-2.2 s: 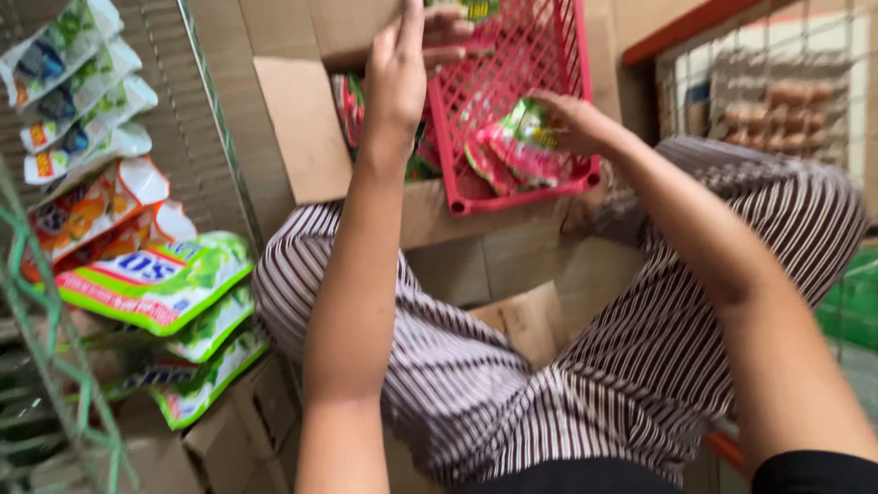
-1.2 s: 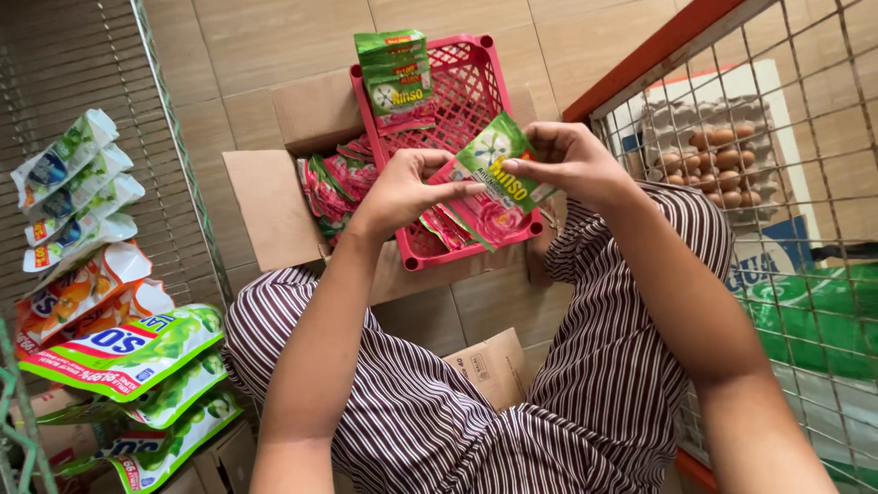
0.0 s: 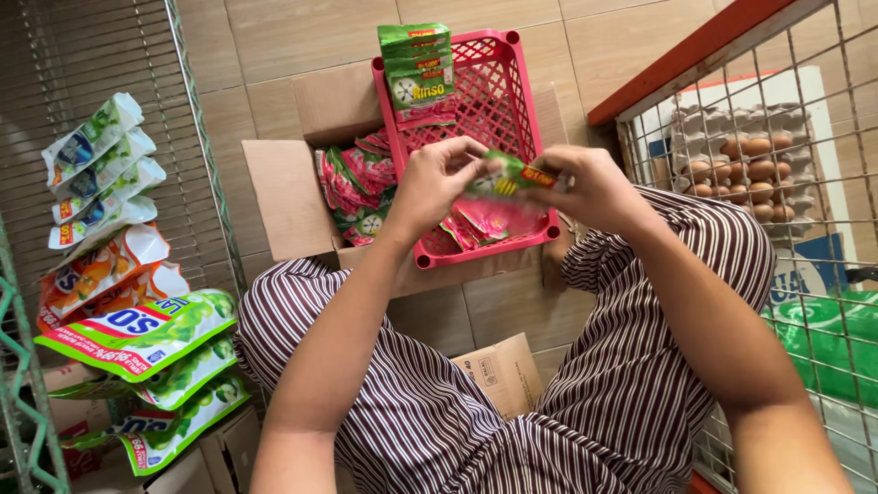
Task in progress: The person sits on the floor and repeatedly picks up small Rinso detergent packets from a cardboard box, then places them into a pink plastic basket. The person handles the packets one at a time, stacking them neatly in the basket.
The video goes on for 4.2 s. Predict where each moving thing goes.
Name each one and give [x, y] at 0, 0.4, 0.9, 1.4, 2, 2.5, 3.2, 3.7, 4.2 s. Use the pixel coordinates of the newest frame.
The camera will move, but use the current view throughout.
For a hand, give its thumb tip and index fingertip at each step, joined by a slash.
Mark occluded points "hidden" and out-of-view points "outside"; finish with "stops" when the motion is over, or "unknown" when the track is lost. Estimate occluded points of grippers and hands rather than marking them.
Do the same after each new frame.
green and pink Rinso packet: [506, 185] [498, 199] [495, 184] [499, 160] [496, 176] [445, 120] [392, 85] [361, 66] [391, 75]
left hand: [490, 163]/[492, 164] [475, 169]/[477, 161] [481, 154]/[480, 149] [478, 160]/[485, 149] [484, 165]/[482, 155] [417, 88]/[427, 78] [327, 66]/[375, 76] [319, 61]/[369, 71] [314, 60]/[365, 70]
right hand: [524, 199]/[528, 179] [520, 207]/[526, 186] [515, 202]/[528, 182] [525, 181]/[526, 170] [523, 182]/[516, 158] [516, 112]/[512, 97] [442, 82]/[444, 76] [420, 131]/[455, 76] [420, 118]/[459, 80]

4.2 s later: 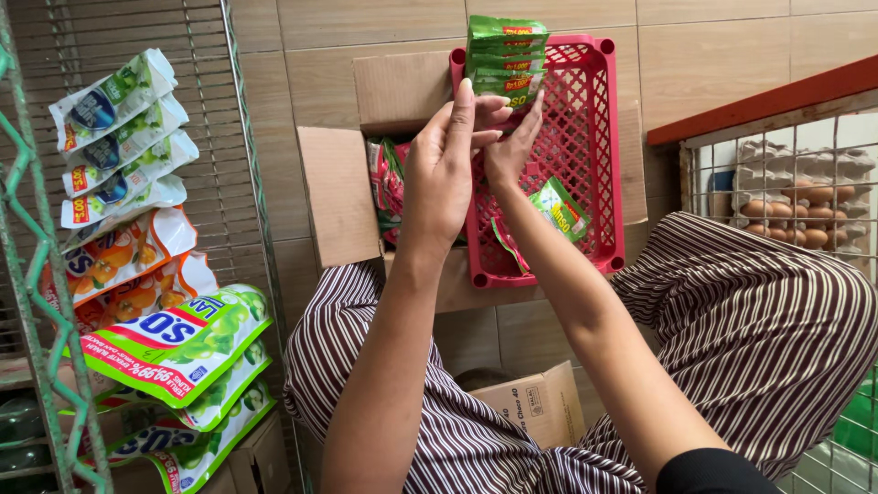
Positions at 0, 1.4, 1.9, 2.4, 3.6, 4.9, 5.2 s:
green and pink Rinso packet: [509, 99] [505, 117] stops
green and pink Rinso packet: [556, 215] [556, 215] [551, 227] [615, 239] [630, 237] [629, 199] [593, 164]
left hand: [461, 92]/[501, 102] [457, 92]/[495, 102] [484, 127]/[508, 139] [583, 213]/[560, 176] [608, 257]/[594, 213] [614, 214]/[607, 193] [587, 183]/[570, 155]
right hand: [490, 126]/[543, 93] [525, 148]/[556, 103] [563, 203]/[574, 198] [649, 207]/[649, 203] [653, 237]/[656, 217] [671, 194]/[683, 135] [588, 212]/[569, 173]

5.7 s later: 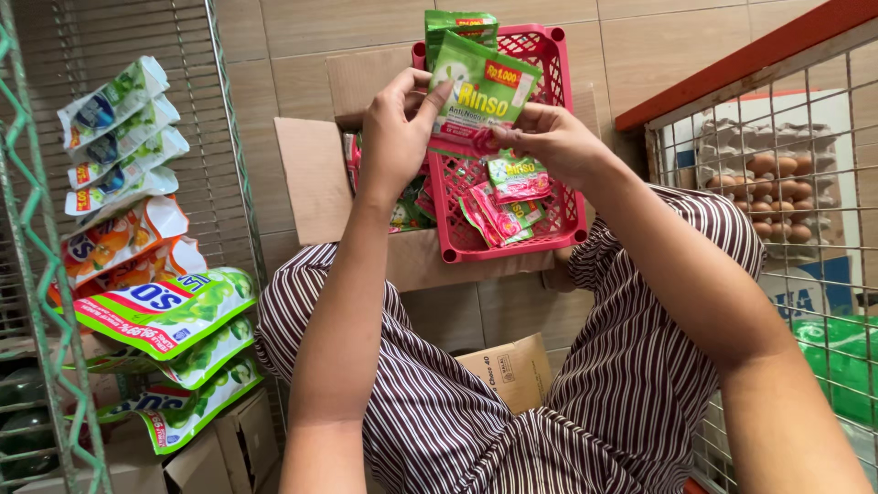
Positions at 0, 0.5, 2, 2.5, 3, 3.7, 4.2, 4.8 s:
green and pink Rinso packet: [479, 97] [511, 88] [467, 72] stops
green and pink Rinso packet: [519, 178] [519, 178] [519, 178] [519, 178] [520, 152] [486, 118] [513, 104] [482, 130]
left hand: [447, 85]/[441, 86] [420, 60]/[421, 58] [427, 70]/[430, 69] [423, 88]/[426, 87] [432, 99]/[435, 99] [465, 87]/[482, 88] [487, 94]/[499, 92] [440, 72]/[456, 66]
right hand: [500, 132]/[489, 123] [523, 115]/[518, 108] [526, 193]/[516, 139] [549, 163]/[551, 160] [533, 178]/[530, 163] [520, 173]/[492, 149] [535, 123]/[528, 112] [499, 138]/[495, 128]

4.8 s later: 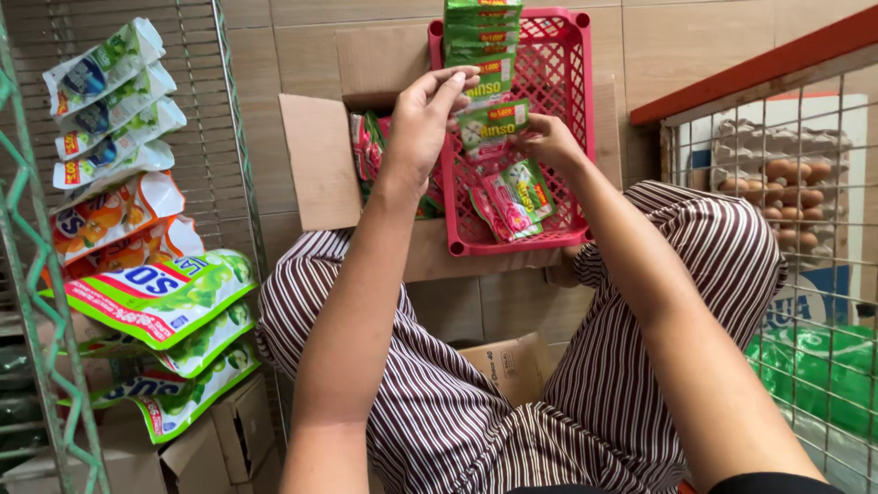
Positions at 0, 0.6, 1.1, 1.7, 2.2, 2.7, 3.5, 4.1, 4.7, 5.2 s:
green and pink Rinso packet: [494, 133] [490, 103] [486, 100] [488, 97] stops
green and pink Rinso packet: [517, 196] [517, 196] [517, 196] [517, 196] [517, 196] [517, 196] [529, 172] [577, 158] [593, 165] [557, 162]
left hand: [458, 77]/[475, 71] [461, 67]/[477, 63] [458, 65]/[474, 61] [451, 64]/[470, 61] [453, 66]/[470, 63] [461, 78]/[478, 76] [462, 107]/[475, 105] [552, 168]/[546, 126] [563, 162]/[563, 141] [521, 128]/[522, 123]
right hand: [509, 140]/[505, 129] [495, 111]/[501, 103] [457, 137]/[523, 97] [465, 126]/[514, 97] [463, 127]/[524, 90] [537, 170]/[544, 154] [543, 163]/[546, 157] [623, 118]/[610, 117] [636, 141]/[627, 136] [594, 167]/[576, 146]

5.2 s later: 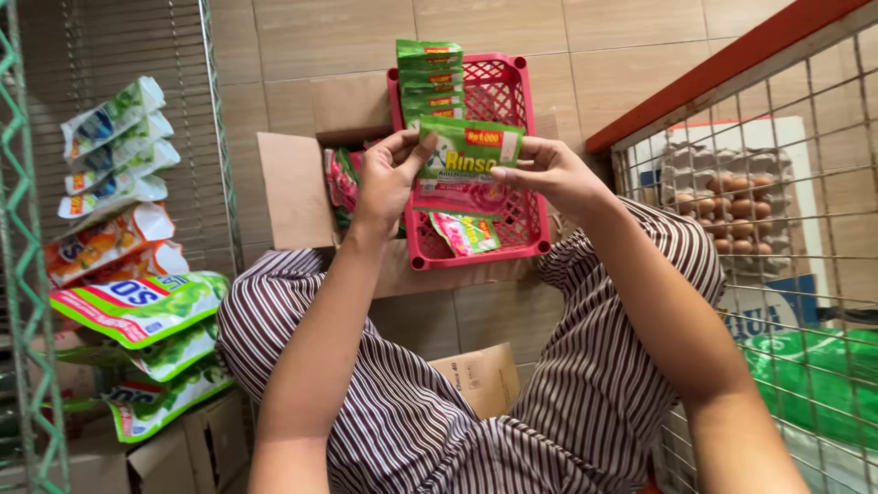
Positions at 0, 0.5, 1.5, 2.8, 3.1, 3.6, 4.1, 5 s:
green and pink Rinso packet: [466, 166] [436, 146] [421, 130] [429, 116] [422, 111] [418, 112] stops
left hand: [433, 137]/[439, 135] [422, 144]/[427, 136] [356, 79]/[374, 75] [356, 77]/[378, 75] [353, 78]/[378, 76] [351, 77]/[376, 77] [351, 77]/[378, 75] [358, 78]/[385, 77]
right hand: [501, 170]/[488, 153] [476, 155]/[467, 145] [447, 135]/[454, 128] [423, 147]/[475, 105] [419, 147]/[474, 104] [414, 148]/[472, 104] [406, 150]/[465, 103] [408, 156]/[465, 108]

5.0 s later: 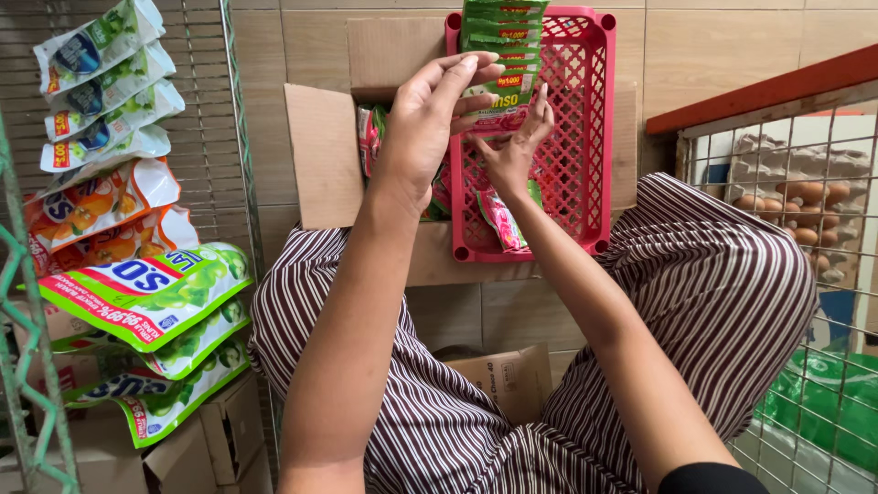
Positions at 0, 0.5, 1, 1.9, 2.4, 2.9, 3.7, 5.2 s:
green and pink Rinso packet: [508, 218] [508, 218] [520, 223] [749, 289] [860, 307] [837, 323] [742, 277] [473, 110]
left hand: [463, 62]/[490, 60] [455, 67]/[482, 56] [461, 92]/[485, 84] [565, 185]/[528, 116] [593, 172]/[587, 142] [574, 146]/[567, 119] [527, 112]/[525, 83] [340, 45]/[381, 28]
right hand: [467, 135]/[550, 86] [549, 155]/[547, 141] [533, 199]/[543, 191] [625, 135]/[616, 126] [660, 97]/[652, 89] [633, 117]/[624, 83] [606, 131]/[601, 109] [510, 130]/[532, 112]

